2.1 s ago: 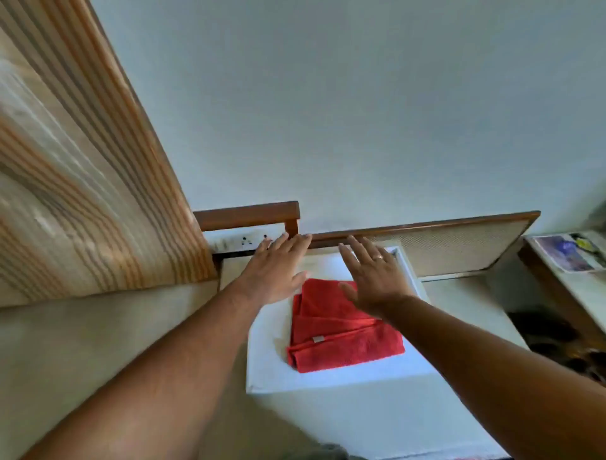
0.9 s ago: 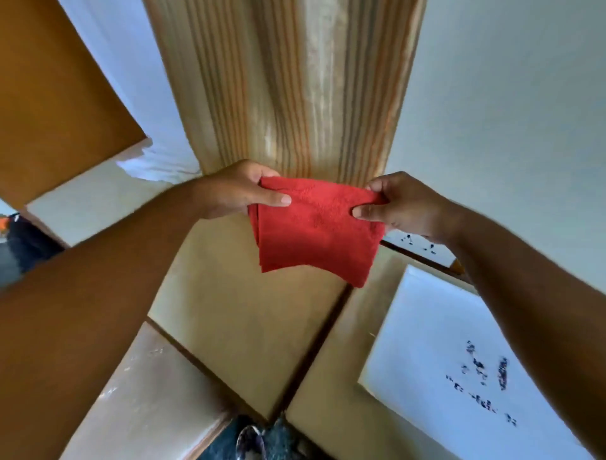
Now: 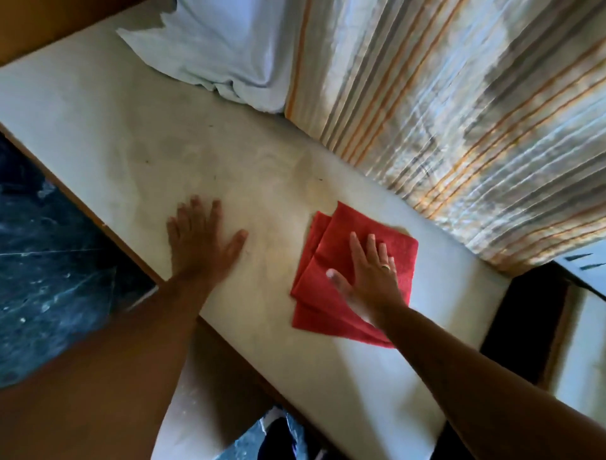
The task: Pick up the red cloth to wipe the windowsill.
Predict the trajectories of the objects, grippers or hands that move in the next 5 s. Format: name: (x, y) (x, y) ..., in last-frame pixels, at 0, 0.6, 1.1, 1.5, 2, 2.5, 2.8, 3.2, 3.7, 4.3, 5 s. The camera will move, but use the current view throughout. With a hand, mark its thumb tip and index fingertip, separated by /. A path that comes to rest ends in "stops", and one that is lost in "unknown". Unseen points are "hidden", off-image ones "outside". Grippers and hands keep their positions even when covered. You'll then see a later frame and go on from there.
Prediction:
red cloth: (355, 275) (344, 277) (344, 294) (370, 283) (341, 258) (341, 217) (294, 236) (243, 279) (223, 263) (259, 167) (204, 140)
left hand: (240, 230)/(214, 200) (240, 228)/(214, 198) (241, 228)/(213, 198) (241, 229)/(213, 200) (241, 228)/(214, 201) (237, 228)/(215, 199) (146, 182)/(109, 161) (146, 165)/(119, 145) (146, 166)/(119, 144) (144, 164)/(118, 142) (145, 164)/(121, 148)
right hand: (328, 270)/(351, 233) (322, 295)/(320, 251) (325, 309)/(314, 268) (344, 298)/(347, 252) (316, 276)/(311, 234) (311, 221)/(323, 193) (276, 240)/(275, 212) (231, 291)/(224, 258) (200, 278)/(208, 237) (248, 169)/(254, 148) (182, 141)/(189, 121)

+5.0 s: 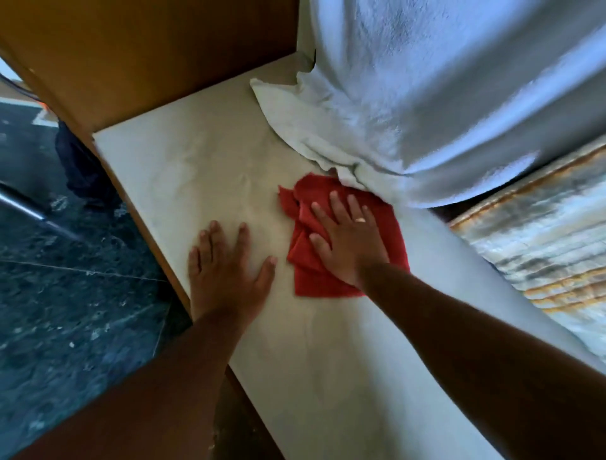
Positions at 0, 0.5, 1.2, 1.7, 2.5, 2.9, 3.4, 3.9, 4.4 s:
red cloth: (343, 237) (338, 247) (354, 240) (393, 307) (301, 286) (310, 276) (304, 287) (338, 356) (338, 403)
left hand: (268, 259)/(240, 228) (269, 259)/(241, 226) (270, 258)/(242, 224) (243, 226)/(211, 191) (233, 218)/(210, 188) (233, 218)/(211, 188) stops
right hand: (315, 234)/(320, 204) (314, 247)/(310, 216) (335, 237)/(323, 215) (364, 310)/(355, 275) (263, 296)/(261, 258) (282, 286)/(273, 251) (270, 302)/(262, 264) (308, 387)/(295, 326) (299, 428)/(293, 357)

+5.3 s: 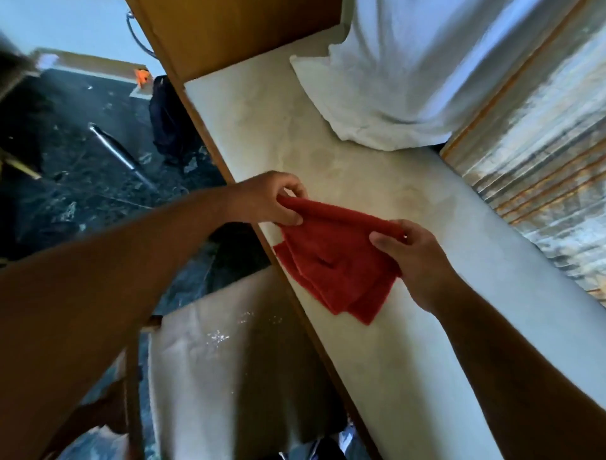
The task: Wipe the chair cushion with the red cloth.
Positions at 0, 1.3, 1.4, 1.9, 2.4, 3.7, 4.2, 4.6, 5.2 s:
red cloth: (336, 256) (254, 336) (254, 335) (230, 382) (232, 391) (227, 358) (237, 334) (231, 333) (226, 389)
left hand: (301, 224)/(305, 208) (193, 331)/(179, 312) (193, 331)/(179, 311) (191, 330)/(181, 312) (191, 331)/(180, 313) (192, 327)/(181, 306) (195, 314)/(192, 297) stops
right hand: (369, 235)/(374, 231) (236, 347)/(255, 310) (235, 340)/(254, 306) (200, 409)/(201, 397) (228, 394)/(236, 359) (213, 367)/(215, 356) (224, 332)/(224, 330) (221, 324)/(221, 322) (214, 403)/(212, 396)

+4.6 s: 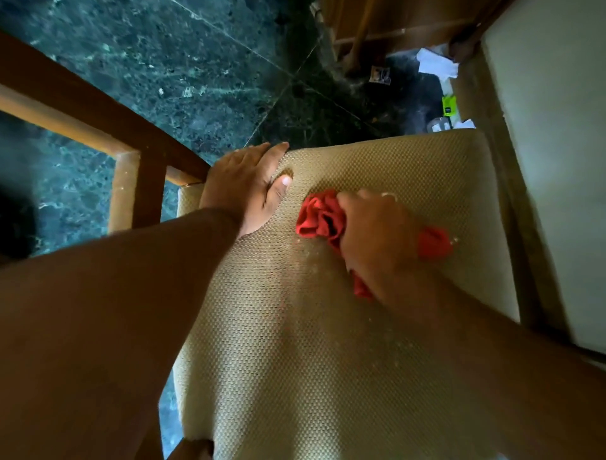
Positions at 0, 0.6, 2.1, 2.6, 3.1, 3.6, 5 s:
red cloth: (365, 234) (335, 332) (312, 281) (368, 233) (426, 193) (436, 226) (447, 283)
left hand: (285, 177)/(278, 147) (284, 178)/(278, 150) (281, 173)/(281, 148) (280, 171)/(280, 148) (297, 191)/(291, 151) (300, 190)/(292, 151) (365, 222)/(362, 174)
right hand: (348, 209)/(343, 208) (308, 352)/(304, 337) (271, 273)/(276, 271) (349, 237)/(346, 223) (413, 156)/(418, 150) (427, 192)/(429, 177) (428, 269)/(427, 264)

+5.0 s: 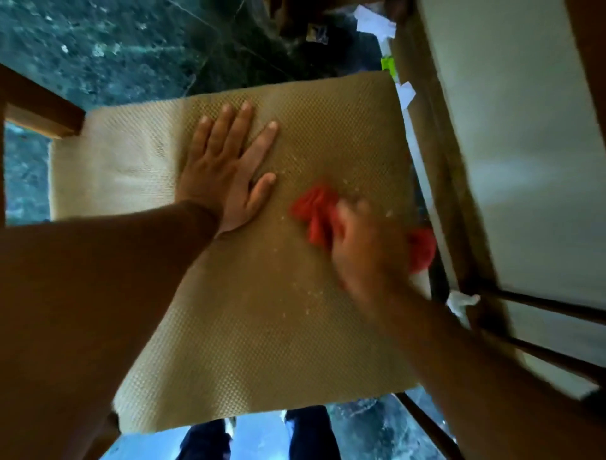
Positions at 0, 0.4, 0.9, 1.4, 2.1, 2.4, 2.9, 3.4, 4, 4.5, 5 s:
red cloth: (358, 230) (378, 172) (356, 159) (292, 292) (317, 316) (322, 234) (341, 208) (393, 169) (381, 163) (335, 156) (247, 222)
left hand: (273, 173)/(267, 122) (271, 170)/(267, 121) (219, 152)/(207, 97) (206, 152)/(207, 102) (209, 151)/(208, 103) (212, 150)/(202, 101) (210, 152)/(202, 101) (264, 162)/(249, 107) (256, 162)/(248, 111) (153, 145)/(128, 94) (154, 146)/(136, 96)
right hand: (339, 218)/(340, 213) (377, 141)/(383, 124) (352, 134)/(371, 95) (265, 317)/(251, 288) (304, 305)/(296, 279) (295, 229)/(287, 221) (317, 201)/(311, 184) (392, 119)/(396, 121) (386, 124)/(382, 116) (319, 115)/(319, 111) (216, 193)/(211, 193)

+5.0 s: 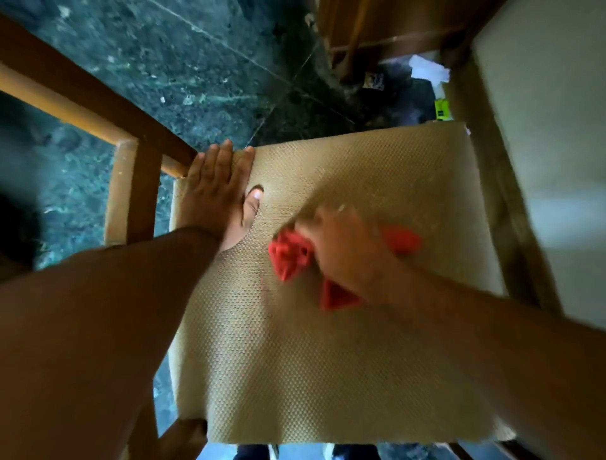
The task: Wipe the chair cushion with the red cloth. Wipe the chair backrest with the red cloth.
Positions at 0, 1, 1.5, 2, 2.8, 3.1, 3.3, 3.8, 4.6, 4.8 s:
red cloth: (333, 261) (377, 350) (372, 402) hidden hidden hidden hidden hidden hidden hidden
left hand: (255, 190)/(244, 149) (261, 190)/(241, 149) (262, 189)/(255, 142) unknown
right hand: (310, 234)/(301, 232) (360, 359)/(349, 346) (340, 388)/(339, 369) unknown

